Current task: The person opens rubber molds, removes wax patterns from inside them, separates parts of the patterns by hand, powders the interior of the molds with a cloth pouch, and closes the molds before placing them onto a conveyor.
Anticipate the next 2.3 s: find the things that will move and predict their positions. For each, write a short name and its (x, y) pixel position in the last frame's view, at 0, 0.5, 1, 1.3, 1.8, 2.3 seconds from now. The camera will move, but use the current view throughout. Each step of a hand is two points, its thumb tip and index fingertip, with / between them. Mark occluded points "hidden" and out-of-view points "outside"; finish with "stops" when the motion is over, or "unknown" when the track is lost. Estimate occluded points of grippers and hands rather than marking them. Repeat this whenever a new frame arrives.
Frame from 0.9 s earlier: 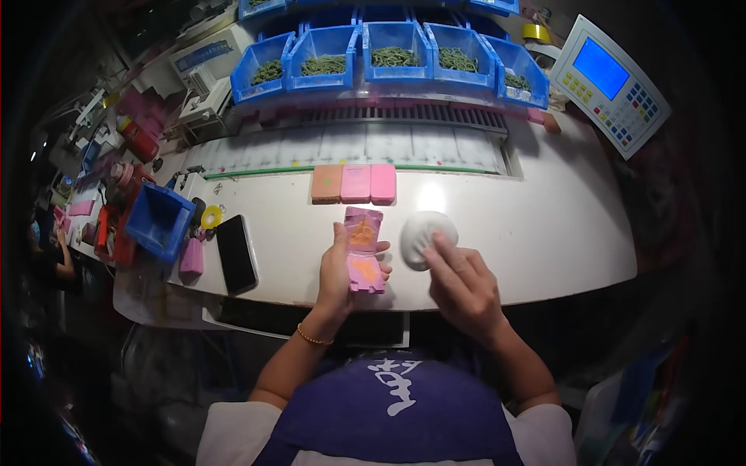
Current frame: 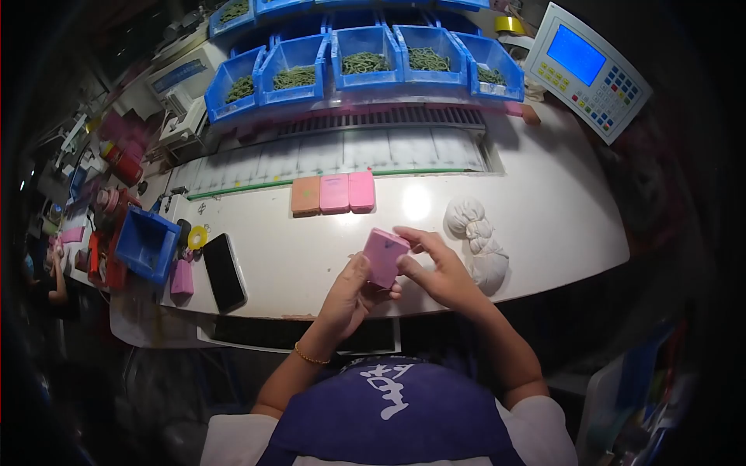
pink rubber mold: (385, 256) (389, 261) (327, 247) (293, 134) (273, 148) (273, 148)
left hand: (359, 253)/(388, 255) (380, 273)/(378, 261) (346, 268)/(331, 240) (306, 150)/(290, 143) (312, 196)/(295, 180) (344, 287)/(340, 276)
right hand: (398, 270)/(398, 237) (395, 285)/(391, 256) (403, 275)/(399, 263) (404, 274)/(400, 265) (407, 274)/(404, 263) (424, 262)/(421, 252)

